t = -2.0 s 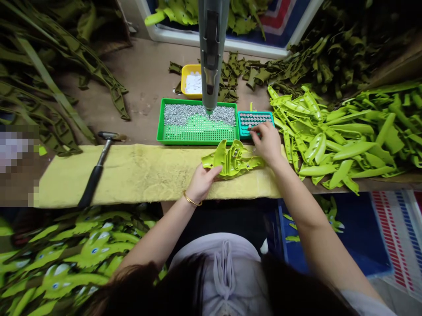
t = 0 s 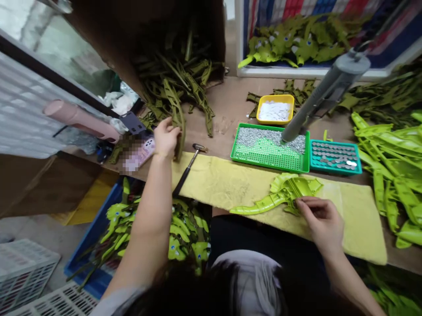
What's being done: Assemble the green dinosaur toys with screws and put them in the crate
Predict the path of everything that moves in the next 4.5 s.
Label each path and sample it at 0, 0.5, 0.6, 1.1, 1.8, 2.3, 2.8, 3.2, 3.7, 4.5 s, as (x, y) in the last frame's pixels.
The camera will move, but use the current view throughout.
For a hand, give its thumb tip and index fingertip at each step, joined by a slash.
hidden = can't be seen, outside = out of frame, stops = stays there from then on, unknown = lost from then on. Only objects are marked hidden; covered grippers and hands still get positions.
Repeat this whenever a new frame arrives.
long olive openwork limb: hidden (235, 168) (237, 174) (233, 180) (236, 196) (236, 188) (231, 183) (234, 178) (240, 182) (241, 183)
right hand: (297, 202)/(303, 202) (302, 200)/(300, 193) (302, 201)/(301, 195) (306, 204)/(300, 199) (305, 205)/(300, 202) (296, 193)/(293, 184) (283, 192)/(281, 184) (282, 192)/(281, 184) (284, 195)/(283, 186) (330, 205)/(322, 195)

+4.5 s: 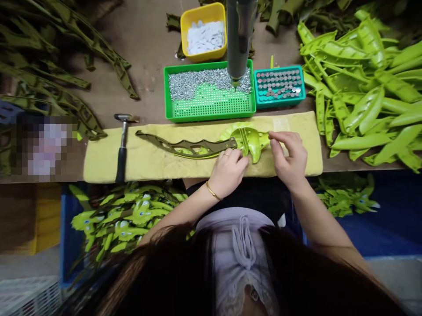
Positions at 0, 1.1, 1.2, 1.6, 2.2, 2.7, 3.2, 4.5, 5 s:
lime dinosaur shell half with battery slot: (246, 140) (239, 137) (238, 137) (241, 140) (245, 138) (243, 139) (243, 138) (238, 136) (238, 136)
long olive openwork limb: (187, 147) (182, 151) (181, 151) (182, 151) (183, 151) (182, 151) (181, 151) (174, 149) (174, 149)
left hand: (250, 165)/(249, 163) (234, 159)/(233, 153) (234, 159)/(233, 153) (237, 163)/(235, 155) (239, 154)/(233, 157) (241, 153)/(235, 156) (242, 153)/(237, 154) (232, 161)/(232, 152) unknown
right hand: (274, 143)/(267, 135) (238, 155)/(238, 155) (237, 154)/(238, 154) (247, 161)/(245, 158) (246, 162)/(244, 159) (247, 163)/(245, 159) (246, 161)/(245, 160) (270, 100)/(271, 87) outside

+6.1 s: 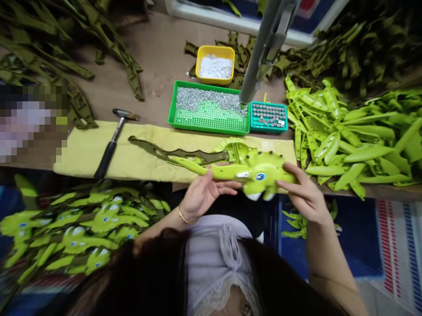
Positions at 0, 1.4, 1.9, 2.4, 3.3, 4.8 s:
long olive openwork limb: (179, 155) (143, 157) (110, 195) (127, 173) (179, 144) (191, 143)
lime dinosaur face shell with blue eye: (258, 174) (231, 156) (211, 181) (223, 154) (234, 163) (249, 157)
long olive openwork limb: hidden hidden hidden hidden (312, 67) (367, 147)
left hand: (211, 174)/(229, 167) (179, 153)/(179, 156) (183, 183)/(191, 180) (189, 162)/(195, 153) (230, 164)/(231, 146) (251, 169)/(253, 145)
right hand: (286, 193)/(278, 183) (252, 164)/(251, 139) unknown

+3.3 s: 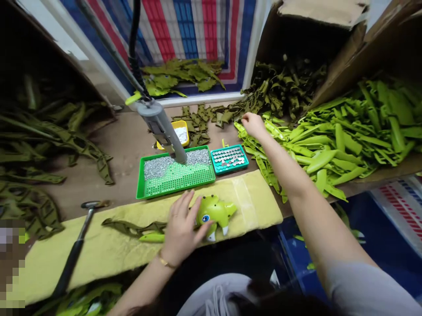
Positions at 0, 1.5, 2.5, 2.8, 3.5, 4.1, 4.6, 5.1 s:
long olive openwork limb: (140, 230) (149, 227) (123, 222) (119, 229) (106, 236) (100, 247) (121, 240) (148, 232)
lime dinosaur face shell with blue eye: (210, 216) (221, 205) (212, 202) (213, 202) (211, 199) (208, 203) (216, 211) (210, 216)
long olive openwork limb: (248, 111) (304, 168) (275, 160) (271, 162) (258, 158) (260, 151) (272, 143) (271, 148)
small olive grip cover: hidden hidden (220, 121) (219, 120) (236, 190) (235, 184) (236, 194) (237, 190)
left hand: (206, 219)/(201, 202) (227, 216)/(221, 192) (212, 212)/(215, 196) (212, 212)/(214, 196) (223, 201)/(221, 185) (222, 200)/(220, 185) (228, 212)/(223, 186) (243, 195)/(231, 190)
right hand: (246, 120)/(243, 119) (241, 197)/(238, 190) (222, 121)/(224, 117) (217, 130)/(223, 119) (237, 204)/(234, 194) (225, 189)/(234, 174) (222, 210)/(223, 197) unknown

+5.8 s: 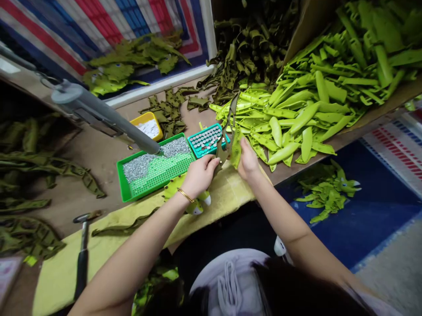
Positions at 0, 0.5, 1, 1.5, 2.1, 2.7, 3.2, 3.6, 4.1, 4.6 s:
long olive openwork limb: (132, 226) (132, 230) (130, 230) (132, 228) (116, 232) (106, 222) (118, 219) (116, 222) (117, 222) (113, 219)
lime dinosaur face shell with blue eye: (185, 193) (183, 197) (174, 199) (178, 196) (170, 211) (165, 205) (173, 208) (171, 205) (167, 205) (160, 207)
long olive openwork limb: (229, 130) (228, 137) (230, 136) (230, 139) (221, 162) (228, 167) (228, 161) (229, 155) (232, 149) (238, 153)
small olive grip cover: (218, 162) hidden hidden hidden hidden hidden (204, 190) (204, 192) hidden hidden
lime pod-shaped limb cover: (236, 149) (229, 146) (230, 145) (229, 147) (221, 165) (227, 171) hidden hidden hidden hidden
lime pod-shaped limb cover: hidden hidden hidden hidden (304, 115) (251, 95) (228, 178) (221, 176) (225, 169) (225, 180)
left hand: (219, 159)/(219, 165) (218, 164)/(217, 147) (217, 169)/(216, 150) (219, 169)/(216, 158) (214, 178)/(211, 177) (215, 185)/(215, 183) (217, 175)/(218, 181) (221, 185)/(214, 187) (219, 187)/(215, 182) (245, 163)/(235, 165)
right hand: (243, 135)/(234, 138) (232, 143)/(224, 139) (219, 162)/(222, 162) (220, 161)/(221, 161) (299, 100)/(298, 100) (260, 98)/(252, 88) (229, 184)/(221, 174) (224, 180)/(219, 171) (217, 178)/(220, 175) (232, 165)/(237, 175)

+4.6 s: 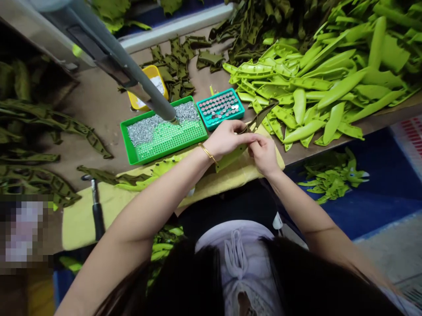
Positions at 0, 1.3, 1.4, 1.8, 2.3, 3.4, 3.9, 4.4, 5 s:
long olive openwork limb: (120, 179) (98, 178) stops
lime dinosaur face shell with blue eye: (166, 171) (146, 180) stops
long olive openwork limb: (254, 124) (205, 147) stops
lime pod-shaped limb cover: (234, 153) (209, 160) stops
gray electric screwdriver: (115, 60) (163, 79) (162, 80) (161, 86) (164, 90) (229, 132) (196, 68) (185, 76) (182, 151)
left hand: (262, 135)/(248, 137) (199, 173)/(202, 159) (199, 174)/(203, 159) (199, 174)/(203, 160) (201, 174)/(205, 165) (201, 172)/(203, 164) (192, 170)/(198, 160) (194, 171)/(192, 165) (194, 170)/(192, 165)
right hand: (246, 136)/(249, 148) (144, 100)/(151, 96) (143, 102)/(150, 97) (142, 105)/(150, 99) (144, 105)/(155, 102) (207, 143)/(210, 127) (170, 89)/(176, 82) (163, 90)/(169, 80) (177, 166)/(174, 143)

